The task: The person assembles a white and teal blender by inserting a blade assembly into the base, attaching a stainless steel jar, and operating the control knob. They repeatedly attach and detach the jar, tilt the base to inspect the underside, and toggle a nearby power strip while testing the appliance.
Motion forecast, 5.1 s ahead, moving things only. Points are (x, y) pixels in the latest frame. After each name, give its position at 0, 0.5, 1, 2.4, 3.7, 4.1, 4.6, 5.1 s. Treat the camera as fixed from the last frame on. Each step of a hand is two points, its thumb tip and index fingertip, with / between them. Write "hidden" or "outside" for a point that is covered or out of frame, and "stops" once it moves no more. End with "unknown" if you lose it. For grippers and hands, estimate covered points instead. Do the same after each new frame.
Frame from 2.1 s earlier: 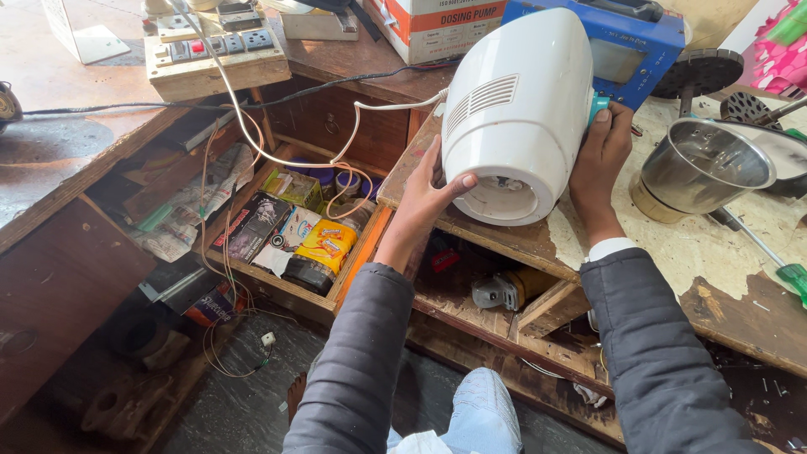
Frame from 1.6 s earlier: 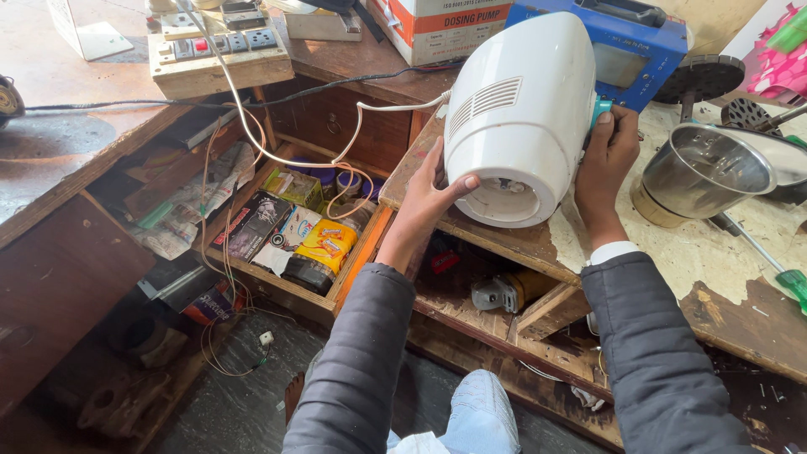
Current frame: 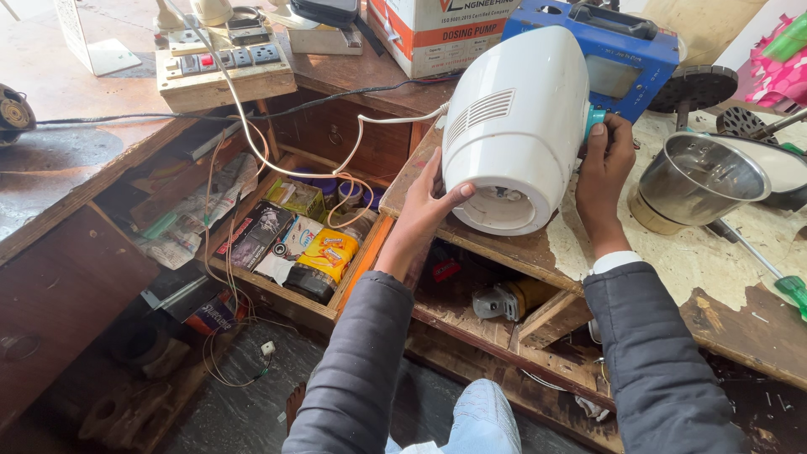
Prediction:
white and teal blender base: (514, 129) (515, 128) (514, 128) (489, 109) (530, 105) (535, 101) (512, 114) (512, 114)
left hand: (473, 189)/(444, 146) (470, 186)/(440, 148) (472, 190)/(439, 150) (408, 57)/(404, 41) (498, 129)/(449, 83) (474, 130)/(451, 98) (248, 81)/(255, 87) (194, 79)/(167, 58)
right hand: (598, 125)/(593, 122) (599, 125)/(594, 118) (599, 123)/(592, 112) (571, 126)/(547, 152) (624, 112)/(596, 133) (633, 102)/(610, 119) (286, 86)/(286, 86) (234, 74)/(235, 66)

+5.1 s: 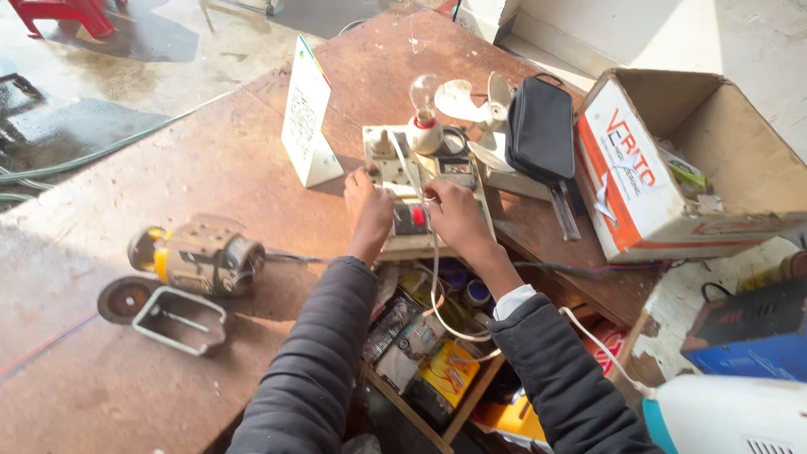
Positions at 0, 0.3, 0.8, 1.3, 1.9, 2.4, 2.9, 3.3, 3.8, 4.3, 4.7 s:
white power plug with cord: (382, 146) (394, 144) (396, 139) (379, 130) (358, 120) (392, 160) (392, 160) hidden hidden hidden hidden
left hand: (381, 184)/(362, 158) (406, 176)/(387, 169) (416, 172)/(374, 139) (411, 174)/(394, 157) (410, 172)/(367, 144) (386, 177)/(366, 141) outside/(756, 272) outside outside outside (801, 412)/(794, 413)
right hand: (424, 201)/(425, 186) (396, 151)/(400, 128) (401, 134)/(393, 126) (383, 159)/(385, 162) (373, 130)/(375, 125) (435, 214)/(425, 176) (685, 372)/(692, 313) outside outside outside outside

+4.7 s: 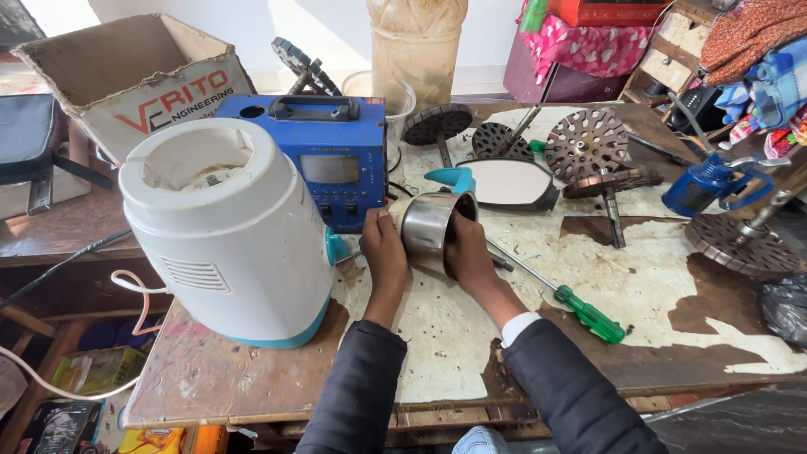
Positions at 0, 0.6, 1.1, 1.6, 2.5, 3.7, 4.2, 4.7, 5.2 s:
stainless steel blender jar: (435, 232) (440, 228) (443, 232) (444, 230) (448, 231) stops
left hand: (385, 207)/(394, 212) (398, 199)/(397, 211) (401, 198)/(405, 212) (402, 198)/(408, 212) (407, 197)/(411, 206) (410, 195)/(410, 215) (412, 197)/(410, 214) stops
right hand: (451, 239)/(441, 211) (454, 243)/(452, 220) (457, 242)/(459, 227) (455, 239)/(462, 234) (458, 239)/(460, 228) (463, 242)/(460, 219) (463, 240)/(463, 226) (459, 239)/(466, 232) (461, 238)/(469, 228)

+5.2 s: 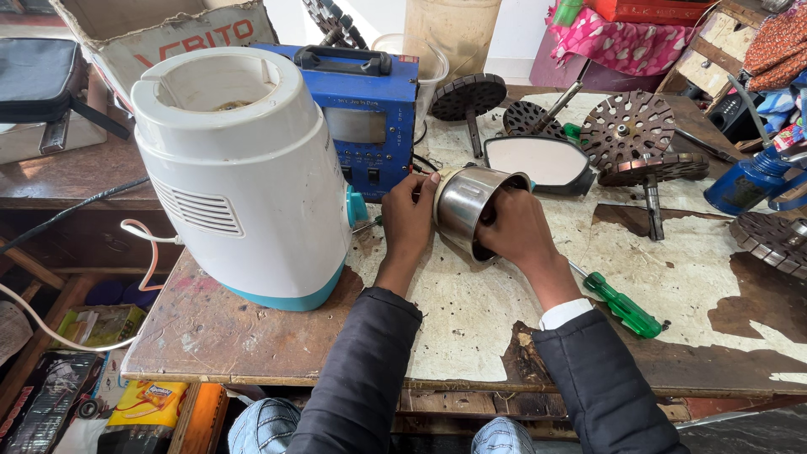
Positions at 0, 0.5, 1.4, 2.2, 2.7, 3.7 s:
stainless steel blender jar: (475, 211) (472, 207) (472, 209) (472, 208) (475, 209) (476, 192)
left hand: (436, 173)/(434, 184) (429, 173)/(426, 188) (430, 173)/(427, 189) (430, 172)/(428, 189) (430, 174)/(428, 189) (452, 183)/(430, 163)
right hand: (483, 221)/(492, 210) (481, 217)/(482, 210) (484, 221)/(486, 205) (483, 217)/(486, 213) (484, 217)/(476, 194) (507, 175)/(489, 166)

